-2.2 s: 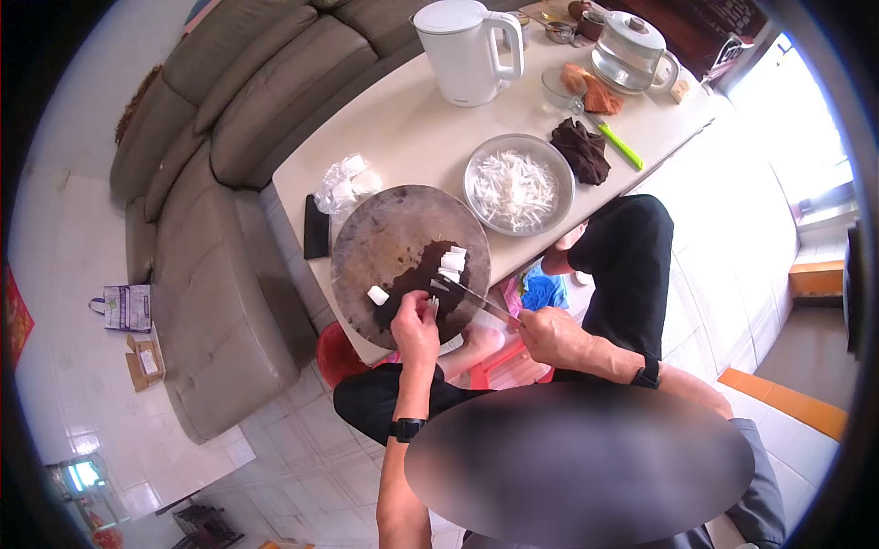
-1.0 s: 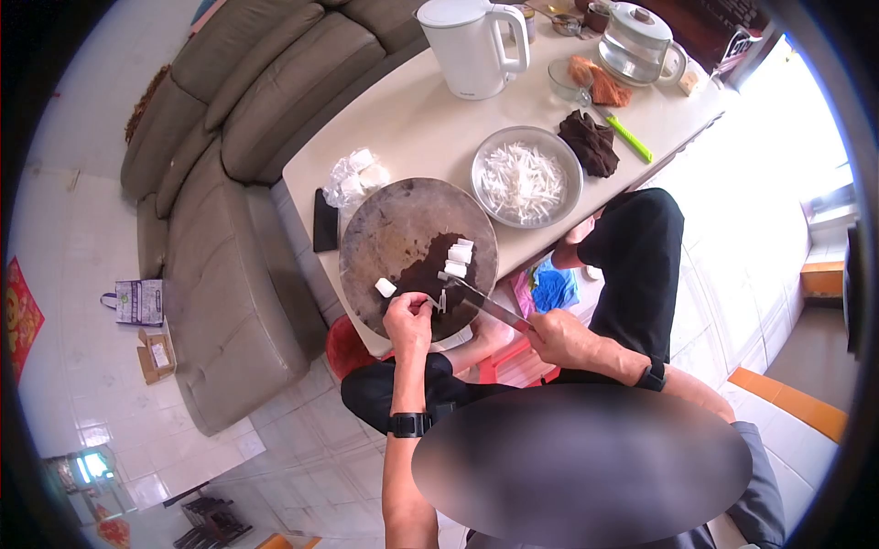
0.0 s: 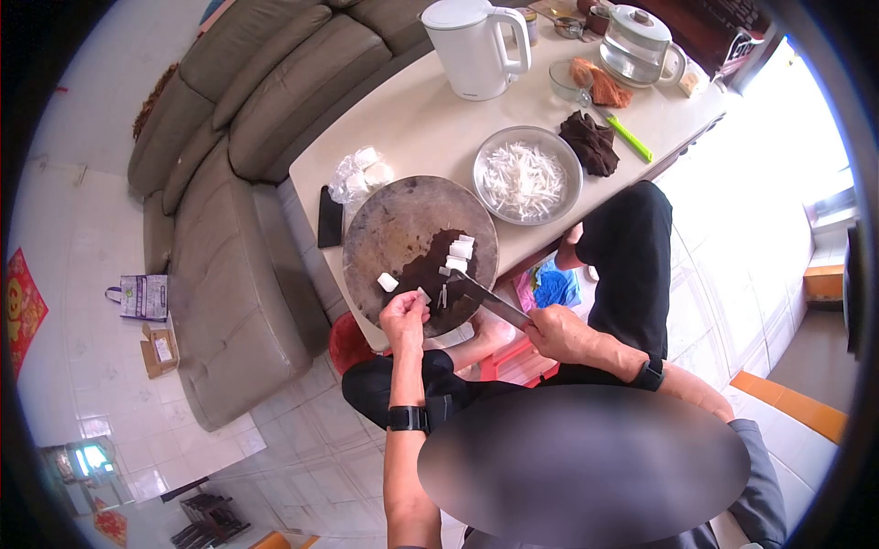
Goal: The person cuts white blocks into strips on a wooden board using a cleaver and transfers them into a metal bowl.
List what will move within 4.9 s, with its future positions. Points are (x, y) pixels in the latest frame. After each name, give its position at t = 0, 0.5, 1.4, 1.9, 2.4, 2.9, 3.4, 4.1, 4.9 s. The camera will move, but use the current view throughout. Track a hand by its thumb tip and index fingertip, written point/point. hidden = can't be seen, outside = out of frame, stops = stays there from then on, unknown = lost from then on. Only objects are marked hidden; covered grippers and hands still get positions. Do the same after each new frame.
steel cleaver: (494, 303) (495, 302) (479, 316) (489, 301) (498, 303) (499, 301) (497, 301) (496, 300) (455, 315)
thin white slice: (422, 294) (422, 293) (424, 313) hidden hidden hidden hidden (421, 311) (424, 308)
left hand: (420, 295)/(421, 293) (421, 296)/(423, 297) (425, 315)/(420, 304) (440, 305)/(434, 296) (442, 299)/(440, 294) (427, 283)/(424, 281) (421, 290)/(412, 280) (415, 311)/(408, 302) (428, 319)/(421, 311)
right hand: (531, 331)/(536, 330) (531, 329)/(537, 330) (523, 336)/(529, 336) (532, 330)/(540, 328) (536, 330)/(544, 327) (537, 329)/(543, 329) (535, 329)/(541, 327) (534, 329)/(542, 328) (496, 332)/(503, 328)

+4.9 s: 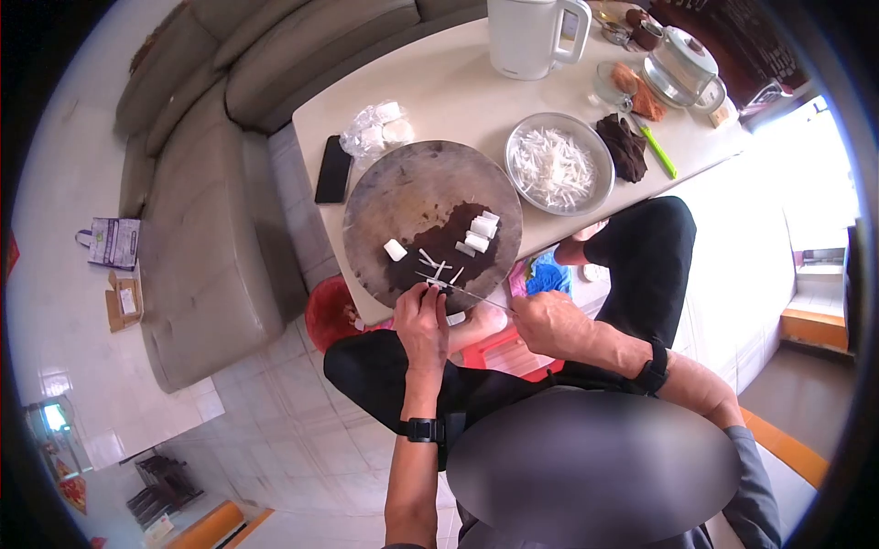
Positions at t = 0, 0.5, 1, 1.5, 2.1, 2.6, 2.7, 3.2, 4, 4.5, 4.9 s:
steel cleaver: (475, 296) (471, 294) (464, 297) (454, 298) (469, 289) (464, 291) (466, 289) (502, 285) (477, 274) (465, 285) (547, 210)
bunch of thin white strips: (435, 265) (435, 265) (435, 265) (435, 265) (435, 265) (435, 265) (435, 265) (435, 265) (432, 267) (428, 271) (511, 179)
left hand: (439, 298)/(433, 287) (439, 298)/(433, 287) (439, 298)/(433, 287) (436, 301)/(433, 289) (434, 300)/(428, 290) (424, 290)/(414, 277) (423, 290)/(414, 277) (423, 293)/(414, 282) (435, 280)/(415, 256) (432, 283)/(420, 265) (507, 191)/(504, 170)
right hand: (518, 321)/(525, 317) (522, 322)/(522, 315) (513, 325)/(517, 317) (510, 328)/(508, 318) (508, 320)/(516, 317) (506, 328)/(516, 340) (509, 329)/(517, 340) (540, 324)/(543, 329) (506, 311)/(517, 330) (492, 320)/(501, 335) (562, 265)/(563, 281)

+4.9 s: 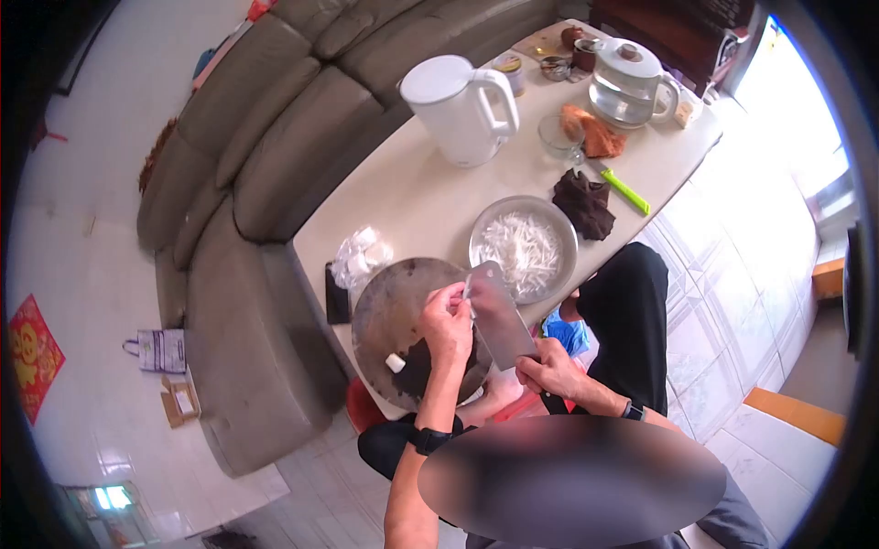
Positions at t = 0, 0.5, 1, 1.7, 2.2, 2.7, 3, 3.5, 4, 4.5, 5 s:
steel cleaver: (500, 317) (546, 287) (553, 288) (540, 297) (485, 356) (478, 373) (460, 385) (457, 388) (451, 388) stops
thin white slice: (450, 352) (450, 352) (450, 352) (449, 354) (442, 377) (438, 379) (436, 379) (439, 375) stops
left hand: (466, 303)/(460, 285) (509, 262)/(511, 245) (515, 284)/(518, 271) (457, 361)/(441, 351) (446, 385)/(428, 375) (438, 389)/(435, 382) stops
right hand: (520, 364)/(524, 377) (557, 336)/(556, 347) (560, 334)/(558, 346) (545, 342)/(542, 351) (518, 392)/(522, 389) (507, 398)/(516, 395) (505, 410)/(508, 404) (508, 412)/(507, 402) (502, 407)/(499, 400) stops

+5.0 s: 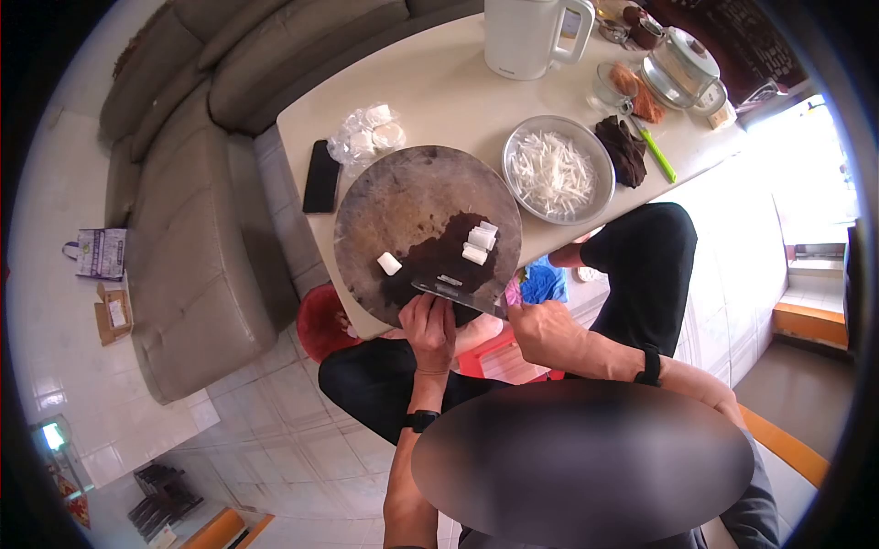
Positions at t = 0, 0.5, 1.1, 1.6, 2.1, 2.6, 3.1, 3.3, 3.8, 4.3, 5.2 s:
steel cleaver: (464, 298) (451, 298) (491, 304) (514, 291) (621, 240) (611, 242) (607, 237) (595, 241) (582, 252) (570, 261) (571, 261)
thin white slice: (448, 285) (447, 285) (441, 291) (455, 262) (558, 167) hidden hidden hidden hidden hidden hidden
small white block: (474, 254) (474, 254) (474, 254) (474, 254) (474, 254) (474, 254) (474, 254) (473, 254) (450, 278) (452, 282) (468, 281)
left hand: (446, 306)/(442, 297) (444, 306)/(440, 298) (444, 306)/(435, 293) (452, 268)/(445, 266) (541, 180)/(535, 164) (550, 175)/(548, 168) (488, 254)/(465, 230) (488, 264)/(472, 242) (453, 294)/(449, 281) (459, 291)/(449, 274) (459, 276)/(456, 268)
right hand: (525, 333)/(522, 323) (511, 330)/(510, 321) (533, 336)/(543, 346) (552, 332)/(562, 345) (633, 294)/(635, 313) (620, 290)/(619, 302) (617, 289)/(615, 301) (605, 292)/(606, 306) (596, 303)/(598, 317) (585, 310)/(585, 319) (585, 308)/(587, 322)

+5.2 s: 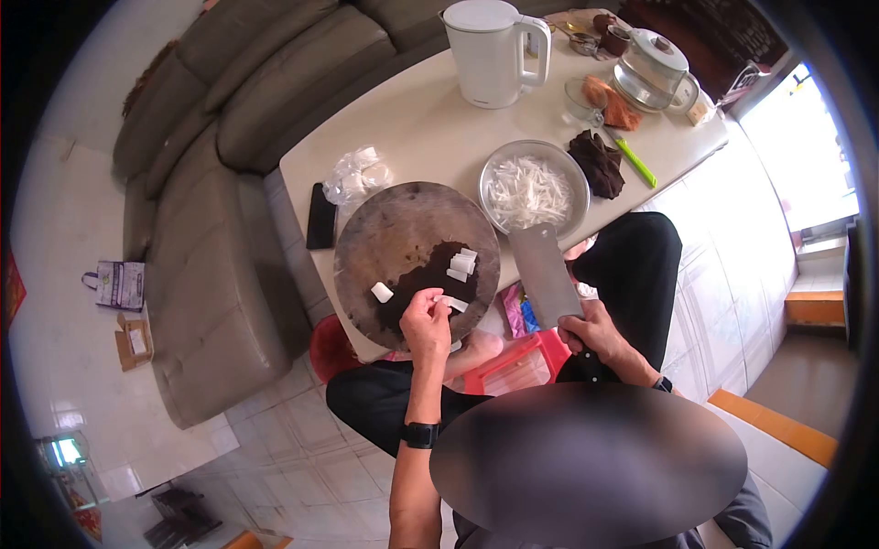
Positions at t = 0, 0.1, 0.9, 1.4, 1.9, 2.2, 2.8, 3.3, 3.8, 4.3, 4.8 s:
steel cleaver: (545, 277) (547, 277) (492, 306) (475, 316) (458, 306) (472, 309) (483, 302) (488, 306) (492, 307) (483, 309) (475, 311)
left hand: (443, 300)/(441, 292) (442, 297)/(439, 290) (458, 316)/(457, 308) (454, 317)/(454, 307) (456, 318)/(453, 308) (455, 314)/(450, 305) (449, 307)/(437, 295) (437, 300)/(434, 296) (455, 311)/(454, 306) stops
right hand: (562, 321)/(565, 334) (564, 320)/(565, 333) (539, 342)/(542, 333) (531, 348)/(529, 339) (515, 342)/(513, 332) (527, 344)/(526, 336) (529, 342)/(531, 333) stops

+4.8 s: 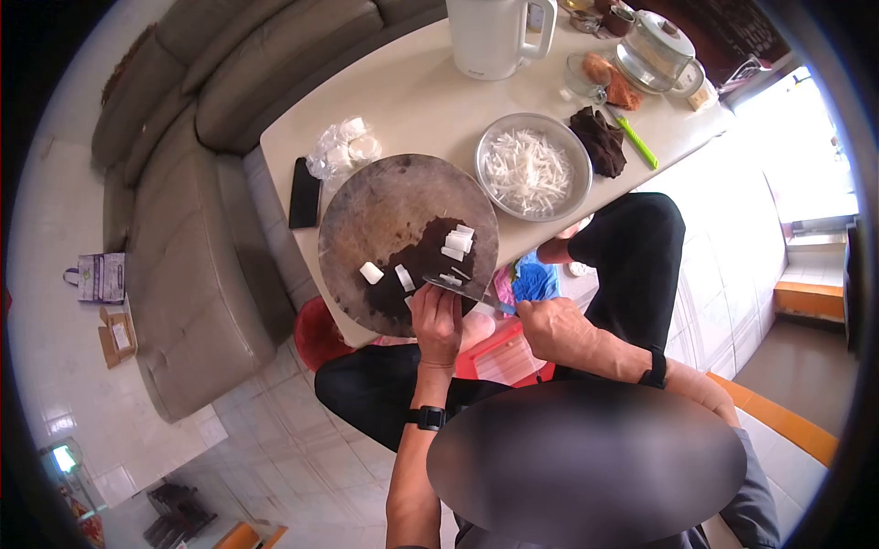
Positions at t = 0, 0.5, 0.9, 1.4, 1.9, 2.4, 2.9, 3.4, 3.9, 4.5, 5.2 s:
steel cleaver: (474, 292) (450, 284) (469, 290) (456, 288) (473, 292) (461, 289) (470, 302) (470, 301) (470, 301) (457, 300) (456, 300)
left hand: (454, 297)/(451, 289) (452, 296)/(451, 288) (455, 295)/(452, 288) (451, 297)/(450, 291) (454, 297)/(452, 289) (454, 298)/(452, 292) (430, 312)/(418, 301) (439, 300)/(437, 293) (442, 308)/(441, 298) stops
right hand: (534, 330)/(531, 319) (513, 322)/(509, 313) (531, 323)/(527, 312) (513, 323)/(509, 311) (536, 326)/(531, 317) (515, 322)/(516, 316) (526, 335)/(525, 329) (530, 335)/(527, 325) (536, 329)/(533, 321) (520, 330)/(515, 319) (519, 331)/(516, 321)

